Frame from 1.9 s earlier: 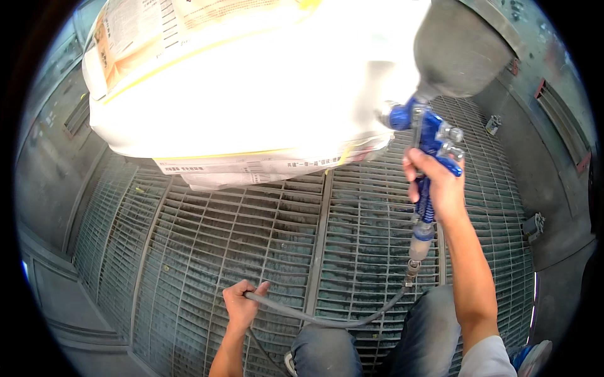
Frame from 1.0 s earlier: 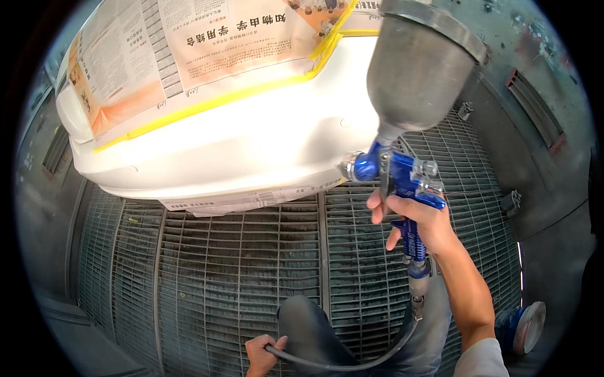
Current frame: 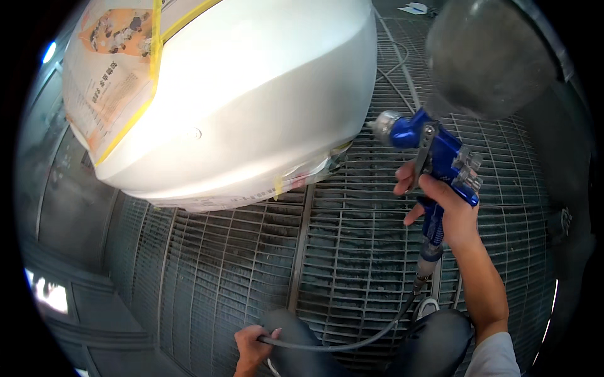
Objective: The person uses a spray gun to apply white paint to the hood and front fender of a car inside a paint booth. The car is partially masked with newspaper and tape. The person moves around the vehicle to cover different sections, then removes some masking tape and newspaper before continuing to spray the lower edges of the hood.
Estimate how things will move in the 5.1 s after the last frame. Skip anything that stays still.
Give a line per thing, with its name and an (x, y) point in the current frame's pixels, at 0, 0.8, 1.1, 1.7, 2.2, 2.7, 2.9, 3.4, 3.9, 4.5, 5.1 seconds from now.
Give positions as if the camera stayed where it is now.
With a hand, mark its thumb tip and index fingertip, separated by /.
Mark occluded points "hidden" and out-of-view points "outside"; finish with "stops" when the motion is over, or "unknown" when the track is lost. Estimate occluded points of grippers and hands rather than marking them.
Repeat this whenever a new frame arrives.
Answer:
blue spray gun with metal cup: (436, 139) (463, 81) (419, 148) (391, 185) (426, 151) (433, 152) (414, 153) (430, 108) (425, 84) (429, 103) (455, 66)
gray air hose: (340, 348) (383, 331) (384, 340) (363, 341) (375, 330) (392, 325) (412, 313) (423, 290) (434, 277) (426, 289) (423, 299)
left hand: (280, 332)/(266, 338) (326, 331)/(311, 342) (324, 331)/(309, 341) (316, 335)/(304, 344) (330, 327)/(318, 335) (336, 324)/(322, 335) (368, 315)/(353, 327) (379, 306)/(365, 320) (389, 296)/(380, 306) (371, 296)/(356, 315) (342, 315)/(330, 332)
right hand: (422, 174)/(411, 160) (456, 106)/(447, 113) (420, 179)/(405, 172) (390, 209)/(380, 204) (422, 169)/(415, 168) (438, 169)/(427, 161) (425, 171)/(417, 169) (434, 127)/(426, 122) (430, 102)/(427, 106) (440, 129)/(436, 130) (456, 92)/(454, 94)

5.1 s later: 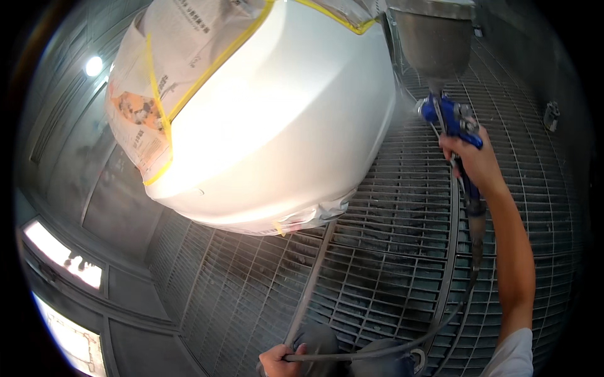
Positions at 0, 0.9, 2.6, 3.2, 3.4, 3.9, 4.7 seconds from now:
blue spray gun with metal cup: (444, 108) (367, 80) hidden hidden hidden hidden hidden
gray air hose: (387, 352) outside (105, 351) hidden hidden hidden hidden
left hand: (305, 343)/(291, 353) outside unknown
right hand: (443, 143)/(444, 145) (332, 160)/(342, 148) unknown

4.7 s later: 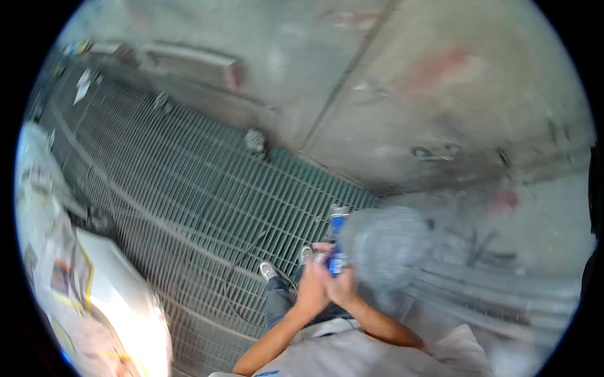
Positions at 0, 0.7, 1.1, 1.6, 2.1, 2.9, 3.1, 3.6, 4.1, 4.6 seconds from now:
blue spray gun with metal cup: (351, 249) (294, 222) (308, 200) (385, 193) (415, 194) (417, 198) (417, 197) (418, 202) (412, 214) (395, 236)
metal sliding door bolt: hidden (500, 162) (494, 163) (496, 165) (496, 165) (491, 164) (491, 162) (491, 170) stops
left hand: (333, 281)/(324, 255) (310, 254)/(312, 243) (331, 223)/(332, 209) (375, 180)/(379, 177) (413, 182)/(418, 176) (415, 183)/(416, 177) (415, 182)/(416, 176) (413, 186)/(417, 179) (411, 181)/(420, 168) (408, 173)/(411, 167)
right hand: (318, 268)/(319, 252) (490, 167)/(490, 168) (483, 166)/(483, 169) (449, 165)/(442, 167) (439, 153)/(432, 158) (491, 167)/(494, 169) (494, 165)/(497, 170) (430, 212)/(426, 213) (417, 210)/(416, 208) (400, 226)/(395, 224)

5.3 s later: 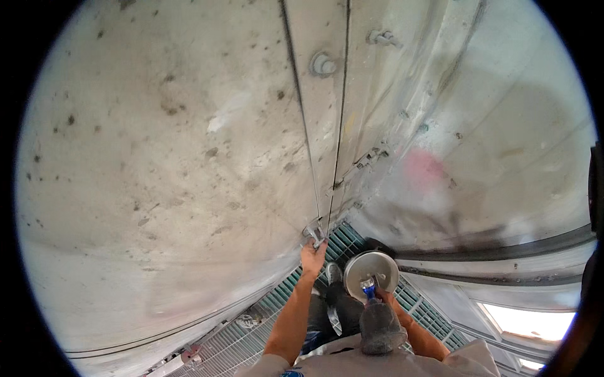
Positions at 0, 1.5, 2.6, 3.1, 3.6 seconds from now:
blue spray gun with metal cup: (377, 313) (375, 179) (169, 162) (124, 184) (92, 203)
gray metal booth door: (189, 188) (144, 275) (146, 216) (152, 223) hidden
left hand: (324, 238)/(319, 239) (206, 225)/(216, 234) (227, 230)/(232, 233) (140, 202)/(142, 207) (87, 203)/(83, 203)
right hand: (369, 302)/(367, 291) (365, 179)/(366, 178) (174, 168)/(173, 173) (131, 187)/(131, 192) (101, 200)/(100, 202)

